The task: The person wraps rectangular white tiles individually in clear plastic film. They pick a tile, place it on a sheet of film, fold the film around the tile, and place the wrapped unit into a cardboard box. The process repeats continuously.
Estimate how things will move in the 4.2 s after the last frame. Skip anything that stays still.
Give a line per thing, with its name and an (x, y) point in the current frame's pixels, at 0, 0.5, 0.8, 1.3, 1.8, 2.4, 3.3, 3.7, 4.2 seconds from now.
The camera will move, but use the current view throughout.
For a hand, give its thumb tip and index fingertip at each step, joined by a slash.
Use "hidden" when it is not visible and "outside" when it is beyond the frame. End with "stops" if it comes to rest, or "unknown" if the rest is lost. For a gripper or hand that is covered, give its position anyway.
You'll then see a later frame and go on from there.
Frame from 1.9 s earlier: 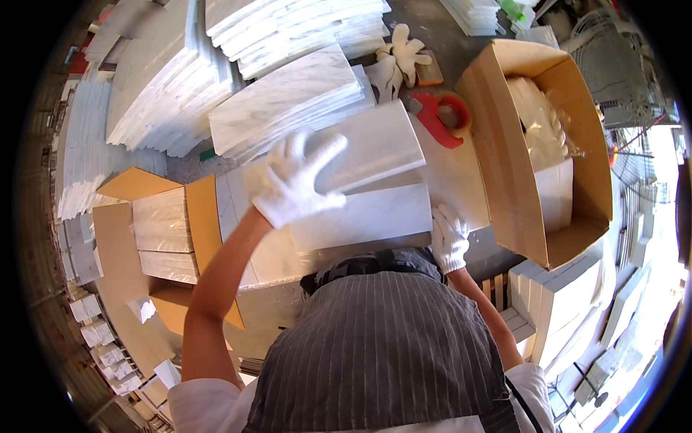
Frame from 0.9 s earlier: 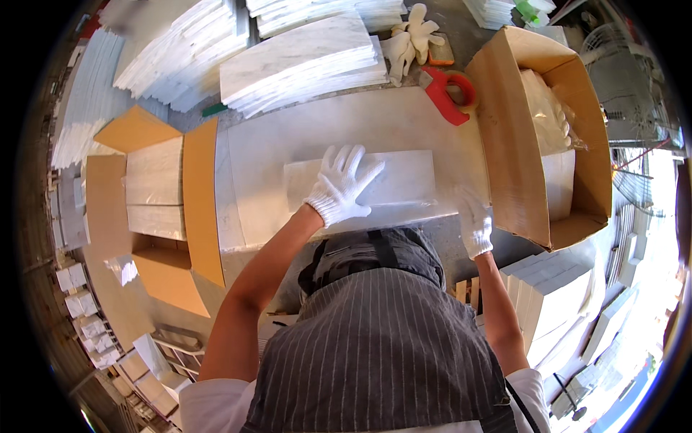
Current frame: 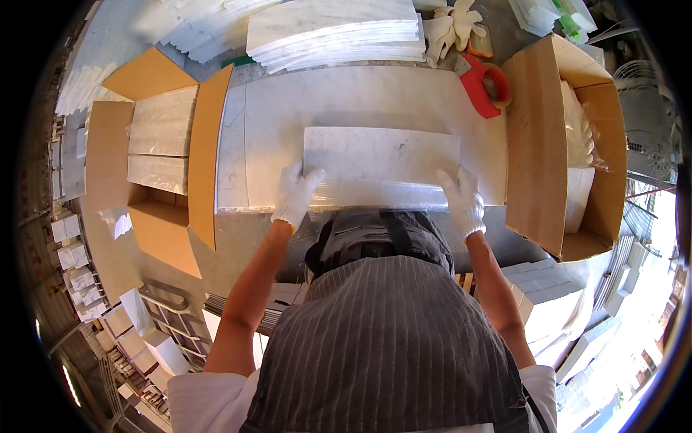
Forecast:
clear plastic film: (378, 198) (377, 205) (377, 206) (376, 207) (382, 120) (384, 123) (382, 124) stops
left hand: (322, 174)/(311, 168) (307, 206)/(313, 211) (312, 209)/(316, 215) (312, 203)/(315, 204) (300, 77)/(308, 73) (324, 135)/(301, 116) (369, 3)/outside outside outside
right hand: (443, 178)/(456, 171) (442, 211)/(446, 208) (439, 202)/(432, 208) (446, 198)/(440, 198) (474, 94)/(459, 91) (462, 143)/(479, 135) (446, 127)/(449, 137) (444, 128)/(447, 141) (445, 130)/(447, 143)

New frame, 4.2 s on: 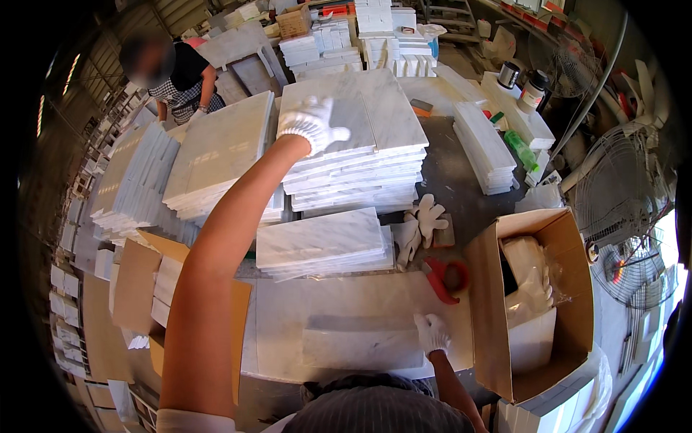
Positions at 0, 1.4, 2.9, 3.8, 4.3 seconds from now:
white marble tile: (303, 115) (351, 59) (362, 350) stops
left hand: (350, 139)/(328, 103) (364, 46)/(351, 39) (358, 369)/(375, 337) (405, 149)/(406, 134) (430, 146)/(431, 123)

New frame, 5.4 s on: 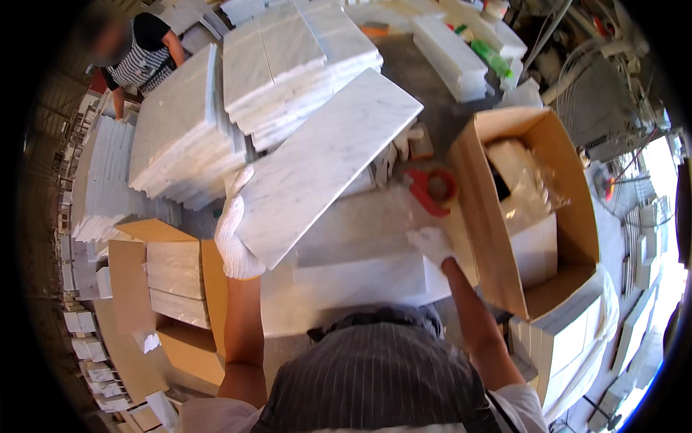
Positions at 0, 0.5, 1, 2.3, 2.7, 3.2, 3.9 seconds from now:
white marble tile: (322, 165) (356, 288) (359, 280) stops
clear plastic film: (357, 229) (352, 230) (357, 225) (352, 219) (345, 238) (355, 288) (365, 292)
left hand: (234, 199)/(249, 170) (297, 273)/(302, 257) (369, 303)/(375, 260) (377, 298)/(384, 256) (314, 263)/(282, 242) (296, 279)/(302, 257) (383, 298)/(390, 269)
right hand: (408, 235)/(413, 242) (411, 228)/(413, 236) (411, 228)/(416, 236) (414, 225)/(416, 226) (401, 231)/(402, 221) (428, 304)/(425, 297) (421, 305)/(430, 288)

